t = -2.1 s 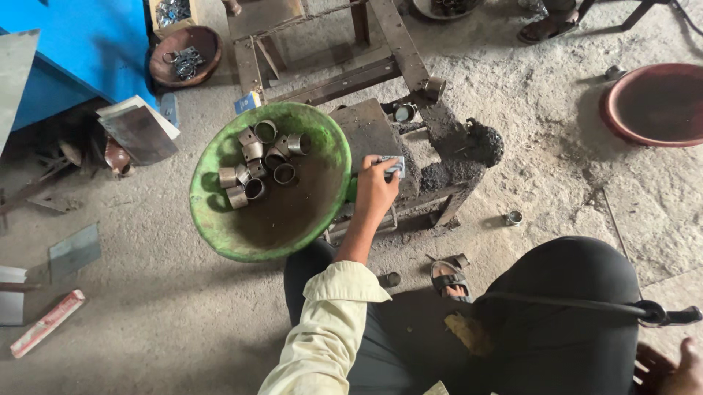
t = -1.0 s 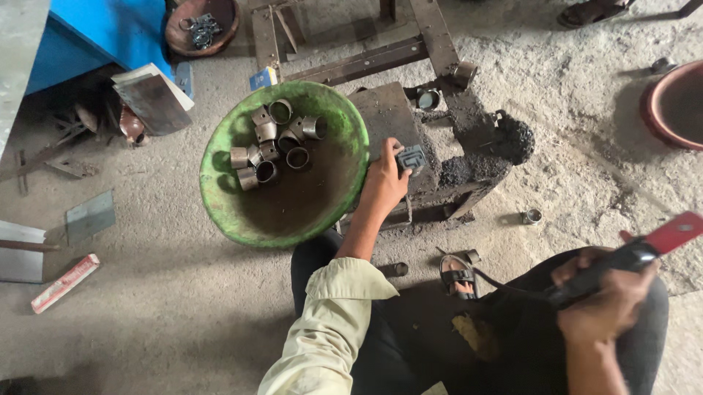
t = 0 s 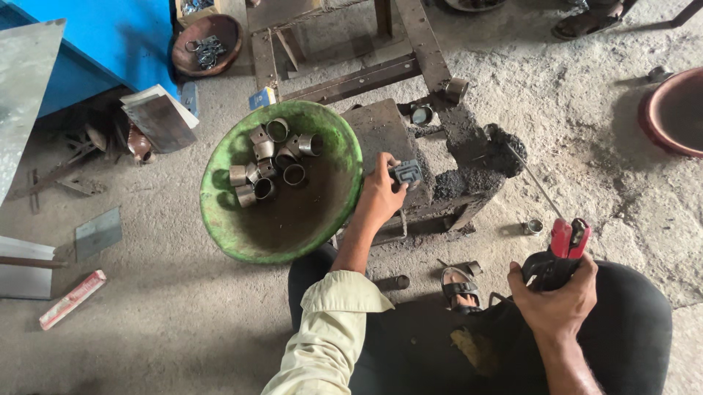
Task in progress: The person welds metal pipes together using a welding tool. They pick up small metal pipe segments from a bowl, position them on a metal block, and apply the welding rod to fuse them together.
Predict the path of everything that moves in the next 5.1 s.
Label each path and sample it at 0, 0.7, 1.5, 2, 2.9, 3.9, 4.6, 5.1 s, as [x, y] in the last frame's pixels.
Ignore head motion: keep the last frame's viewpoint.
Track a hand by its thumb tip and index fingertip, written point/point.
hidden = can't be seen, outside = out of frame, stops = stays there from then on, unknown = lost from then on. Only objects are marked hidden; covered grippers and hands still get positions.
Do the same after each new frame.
red and black electrode holder with welding rod: [562, 255] [569, 257] [575, 255] [578, 254] [519, 271] [531, 270] [443, 310] [432, 310]
left hand: [407, 183]/[394, 163] [407, 184]/[403, 176] [406, 184]/[403, 177] [406, 184]/[406, 178] [404, 186]/[403, 175] [403, 184]/[408, 172] [321, 183]/[316, 170] [318, 184]/[314, 172]
right hand: [516, 265]/[570, 254] [520, 266]/[570, 257] [524, 263]/[577, 257] [524, 266]/[574, 261] [481, 288]/[519, 266] [488, 286]/[524, 267] [440, 325]/[456, 286] [434, 324]/[440, 289]

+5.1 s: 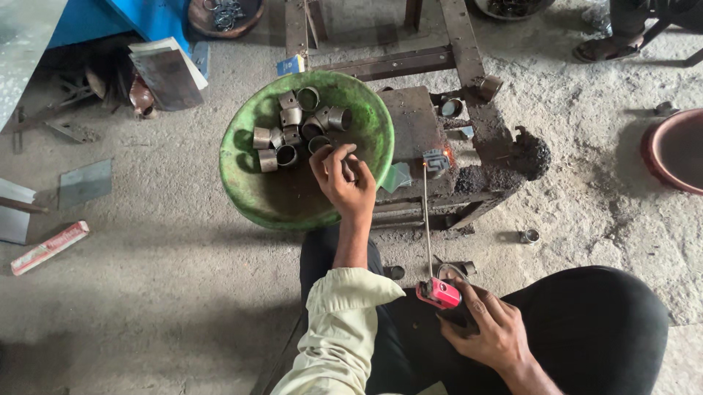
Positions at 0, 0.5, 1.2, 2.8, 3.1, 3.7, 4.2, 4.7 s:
red and black electrode holder with welding rod: [447, 300] [447, 301] [447, 298] [638, 307] [675, 299] [682, 292] [682, 284] [680, 285]
short steel pipe segment: [286, 156] [286, 156] [286, 156] [303, 157] [444, 215] [462, 163] stops
small square metal plate: [397, 177] [397, 177] [397, 177] [397, 177] [397, 177] [397, 177] [398, 174] [415, 173]
left hand: [351, 160]/[352, 146] [353, 160]/[355, 148] [353, 160]/[355, 146] [302, 165]/[300, 155] [422, 220]/[431, 208] [448, 178]/[453, 163] [401, 198]/[394, 172] [415, 186]/[415, 158]
right hand: [447, 314]/[460, 280] [444, 319]/[463, 279] [445, 312]/[458, 280] [665, 304]/[661, 295] [683, 296]/[693, 279] [680, 287]/[690, 269] [663, 282]/[682, 263] [661, 282]/[677, 265]

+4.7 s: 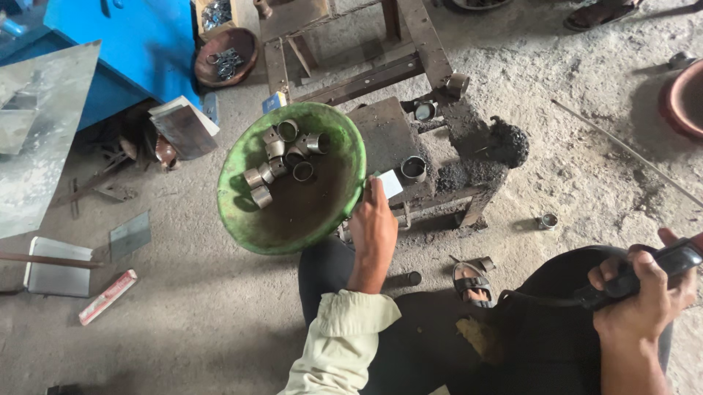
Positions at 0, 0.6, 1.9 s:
red and black electrode holder with welding rod: [665, 267] [652, 268] [604, 263]
small square metal plate: [388, 184] [413, 171] [415, 172]
left hand: [380, 199]/[371, 175] [402, 182]/[397, 162] [407, 185]/[401, 157]
right hand: [640, 265]/[662, 244] [625, 267]/[655, 246] [546, 272]/[597, 253]

